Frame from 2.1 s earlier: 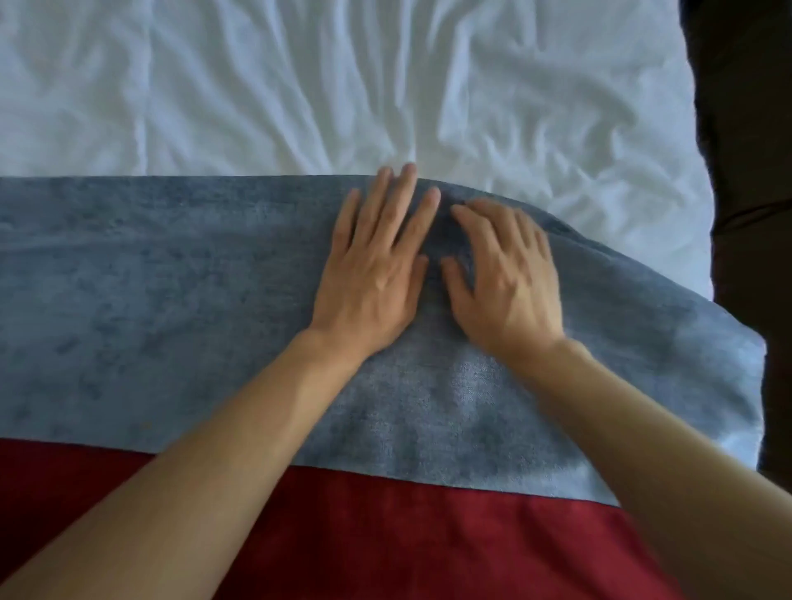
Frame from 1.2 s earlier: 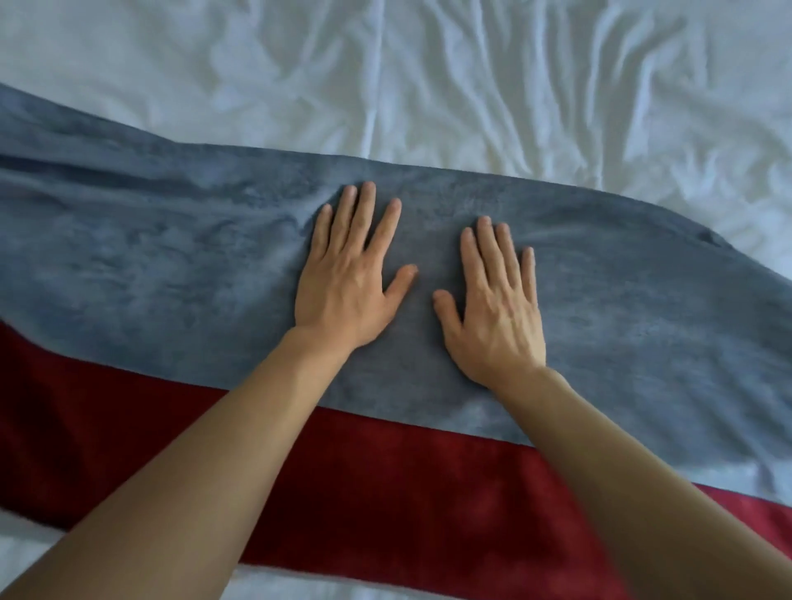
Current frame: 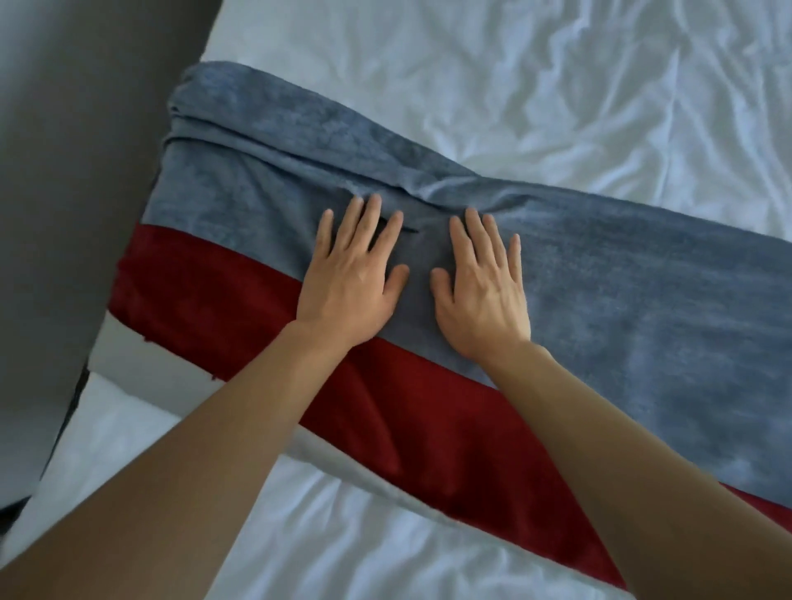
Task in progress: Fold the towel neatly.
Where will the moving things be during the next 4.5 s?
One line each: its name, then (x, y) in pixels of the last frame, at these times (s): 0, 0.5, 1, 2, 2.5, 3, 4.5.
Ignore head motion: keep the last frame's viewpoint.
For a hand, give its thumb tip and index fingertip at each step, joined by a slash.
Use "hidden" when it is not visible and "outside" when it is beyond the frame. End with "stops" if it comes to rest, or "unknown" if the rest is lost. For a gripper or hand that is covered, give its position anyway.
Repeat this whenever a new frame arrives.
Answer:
blue-gray towel with red stripe: (637, 371) (612, 364) (590, 372) (576, 355) (521, 323) (451, 295) (341, 241)
left hand: (401, 266)/(391, 213) (364, 136)/(375, 125) (414, 117)/(416, 118) (410, 107)/(405, 105) (288, 92)/(307, 85) (237, 83)/(247, 81) (188, 94)/(202, 77)
right hand: (442, 267)/(460, 219) (484, 178)/(478, 177) (491, 166)/(478, 170) (480, 131)/(481, 132) (439, 119)/(442, 121) (339, 91)/(342, 88) (241, 58)/(248, 66)

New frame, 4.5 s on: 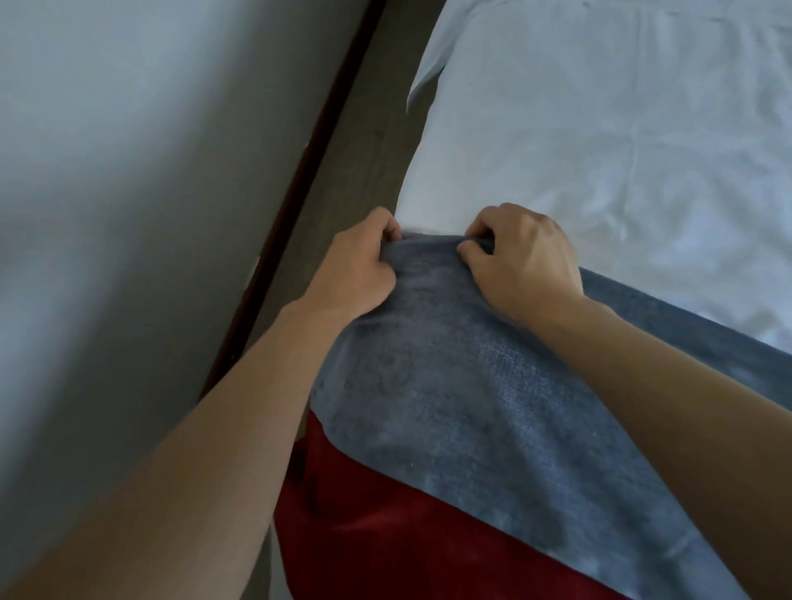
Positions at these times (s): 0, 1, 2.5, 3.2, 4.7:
blue-gray towel with red stripe: (582, 470) (594, 504) (714, 599) outside outside
left hand: (377, 263)/(401, 247) (404, 295)/(388, 260) (296, 584)/(303, 554) outside outside
right hand: (468, 235)/(471, 242) (448, 299)/(447, 248) outside outside outside

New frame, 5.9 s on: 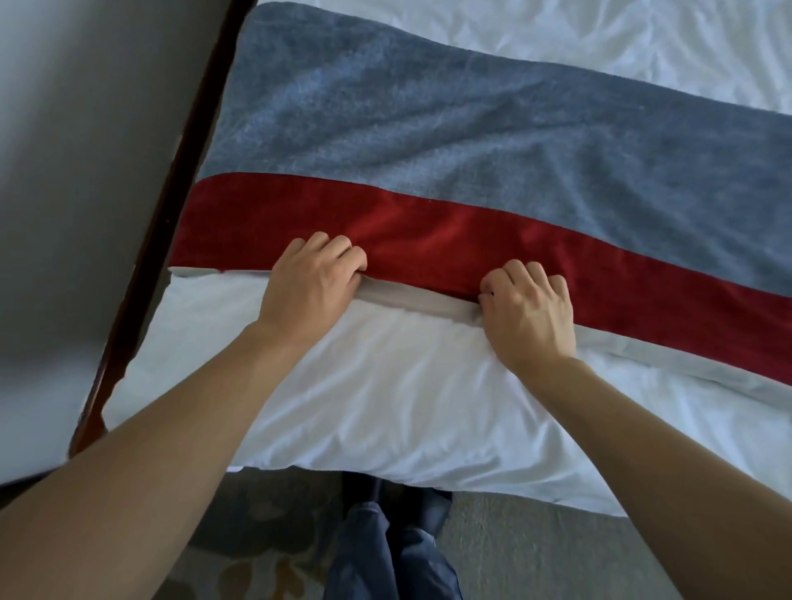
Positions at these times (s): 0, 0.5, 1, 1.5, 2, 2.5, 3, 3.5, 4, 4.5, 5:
blue-gray towel with red stripe: (656, 216) (652, 222) (647, 231) (616, 240) (609, 248) (620, 255) (586, 271) stops
left hand: (352, 266)/(352, 272) (353, 297)/(353, 292) (392, 302)/(393, 306) (413, 330)/(405, 323) (542, 371)/(530, 372) (632, 354)/(614, 341) (641, 291)/(629, 239) (620, 189)/(617, 148) (598, 158)/(583, 118) (725, 203)/(710, 155) outside
right hand: (499, 293)/(496, 295) (517, 333)/(517, 322) (559, 348)/(556, 343) (573, 376)/(559, 368) (652, 398)/(639, 391) (682, 369)/(678, 333) (720, 311)/(743, 268) (640, 189)/(649, 149) (737, 195)/(762, 161) outside outside

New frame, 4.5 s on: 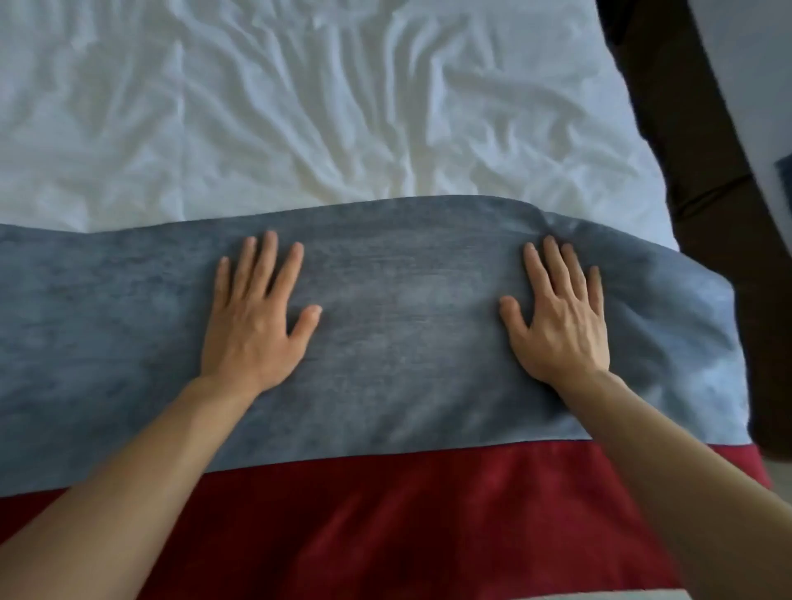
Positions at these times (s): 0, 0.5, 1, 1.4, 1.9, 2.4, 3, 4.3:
blue-gray towel with red stripe: (210, 402) (210, 402) (210, 402) (345, 381) (369, 380) (399, 374) (411, 364) (448, 376)
left hand: (311, 306)/(288, 249) (477, 318)/(457, 257) (669, 287)/(683, 243) (714, 299)/(701, 309) (691, 280)/(671, 279) (684, 244)/(701, 238) (653, 219)/(659, 213) (621, 272)/(595, 219)
right hand: (505, 297)/(533, 247) (618, 310)/(653, 265) (699, 305)/(722, 273) (718, 283)/(714, 315) (727, 291)/(706, 293) (736, 265)/(740, 263) (693, 251)/(681, 219) (648, 281)/(652, 239)

